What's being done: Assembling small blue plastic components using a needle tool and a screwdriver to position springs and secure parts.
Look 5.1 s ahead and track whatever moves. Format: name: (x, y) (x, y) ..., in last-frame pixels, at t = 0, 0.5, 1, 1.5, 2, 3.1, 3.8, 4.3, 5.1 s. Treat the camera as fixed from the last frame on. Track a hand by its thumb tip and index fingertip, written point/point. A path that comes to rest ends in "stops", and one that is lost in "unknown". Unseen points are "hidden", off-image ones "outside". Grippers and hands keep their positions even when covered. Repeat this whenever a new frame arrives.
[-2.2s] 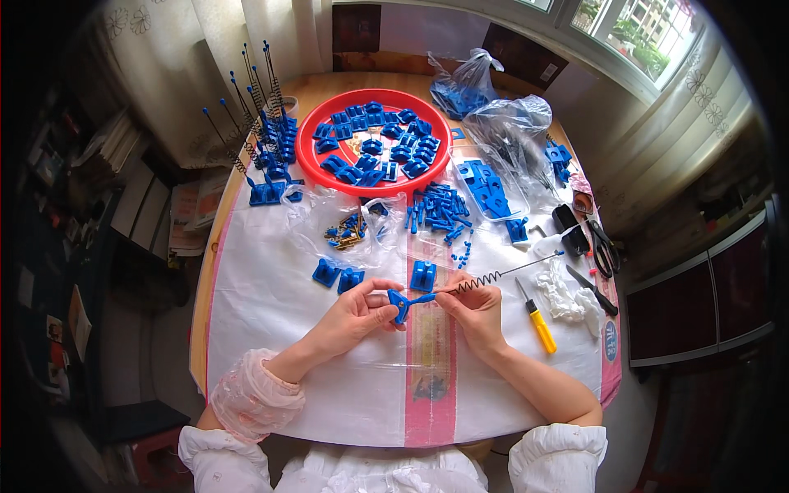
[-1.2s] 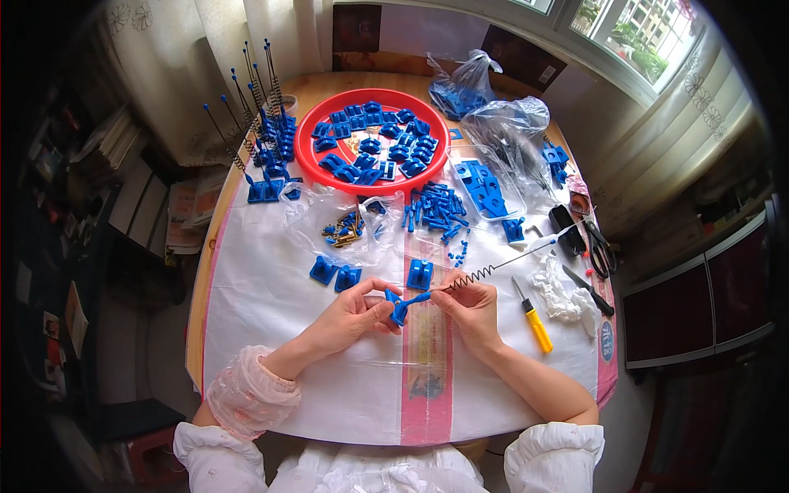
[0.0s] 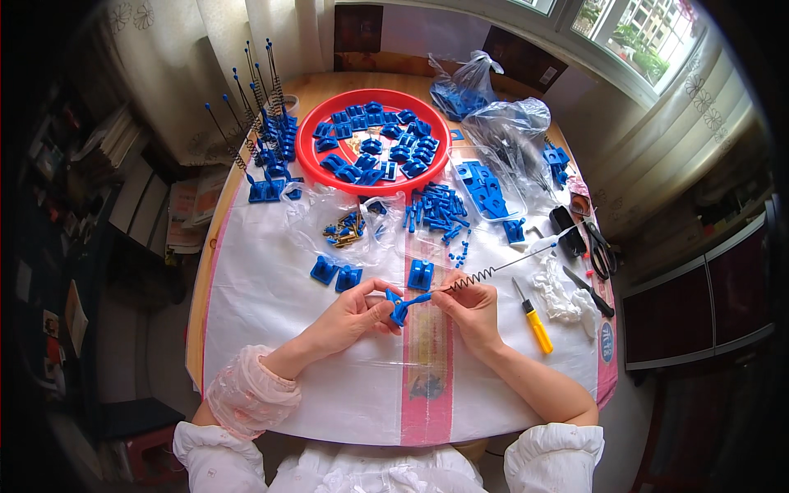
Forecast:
left hand: (389, 302)/(400, 295) (394, 308)/(397, 289) (397, 322)/(393, 286) (397, 319)/(390, 279) (394, 310)/(385, 271) (387, 299)/(390, 290) (396, 312)/(394, 289) stops

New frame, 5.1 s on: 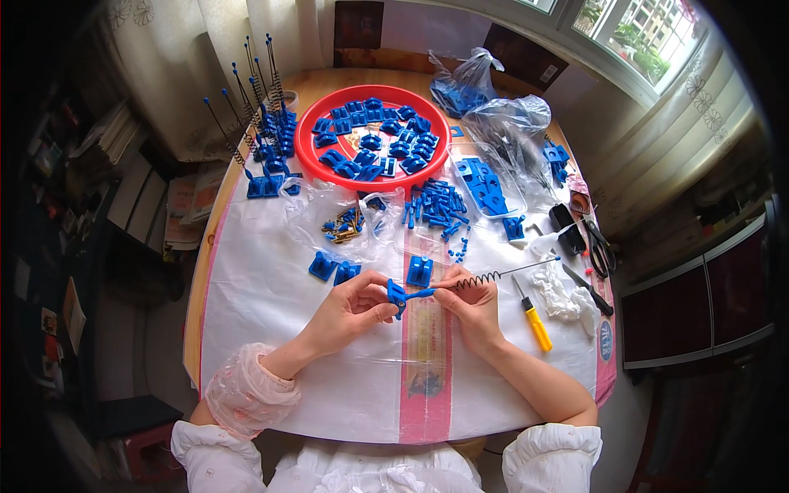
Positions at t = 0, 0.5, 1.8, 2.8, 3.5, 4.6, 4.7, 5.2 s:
left hand: (394, 310)/(395, 290) (393, 311)/(394, 289) (394, 310)/(394, 290) (394, 310)/(394, 291) (393, 310)/(394, 291) (395, 310)/(396, 289) (396, 311)/(397, 287) (409, 329)/(407, 292)
right hand: (433, 296)/(432, 288) (434, 295)/(432, 288) (433, 294)/(432, 287) (433, 295)/(432, 288) (434, 296)/(432, 289) (434, 294)/(433, 286) (436, 293)/(435, 286) (437, 309)/(445, 306)

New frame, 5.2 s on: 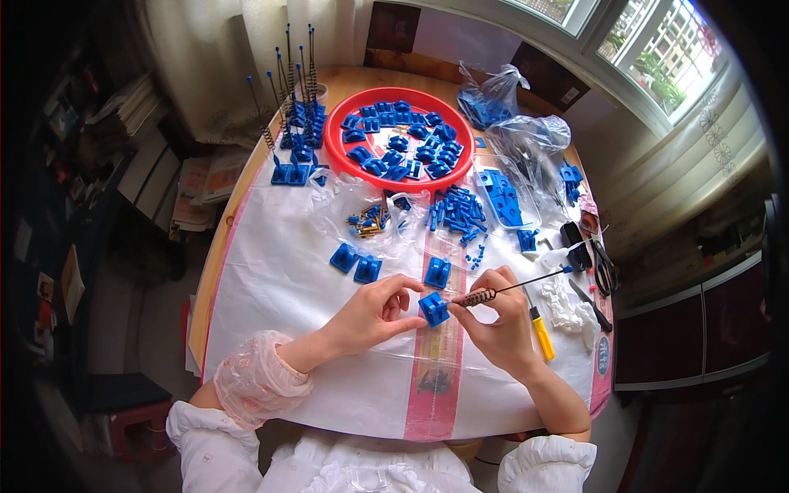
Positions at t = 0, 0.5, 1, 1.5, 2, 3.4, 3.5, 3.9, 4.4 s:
blue plastic base with spring rod: (446, 304) (434, 304) (428, 302) stops
right hand: (453, 309)/(461, 307) (436, 302)/(446, 301) (432, 306)/(435, 298) stops

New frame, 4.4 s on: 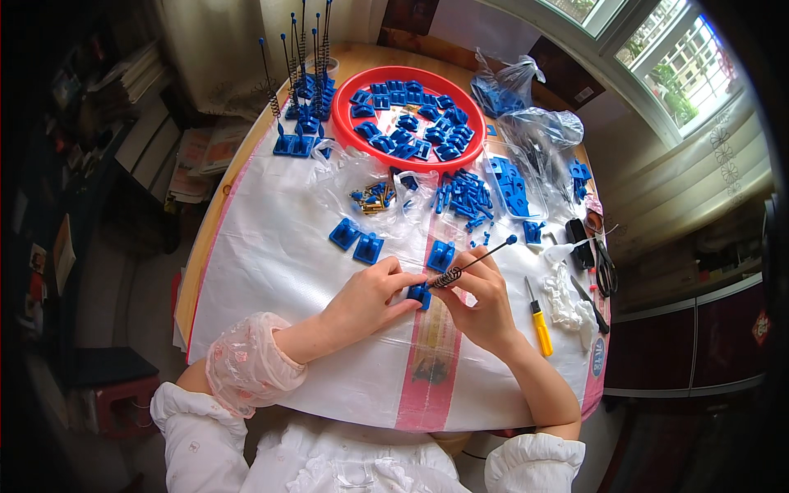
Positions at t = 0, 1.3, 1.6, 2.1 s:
left hand: (416, 307)/(429, 279) (415, 312)/(426, 281) (415, 312)/(426, 281) (419, 320)/(419, 267)

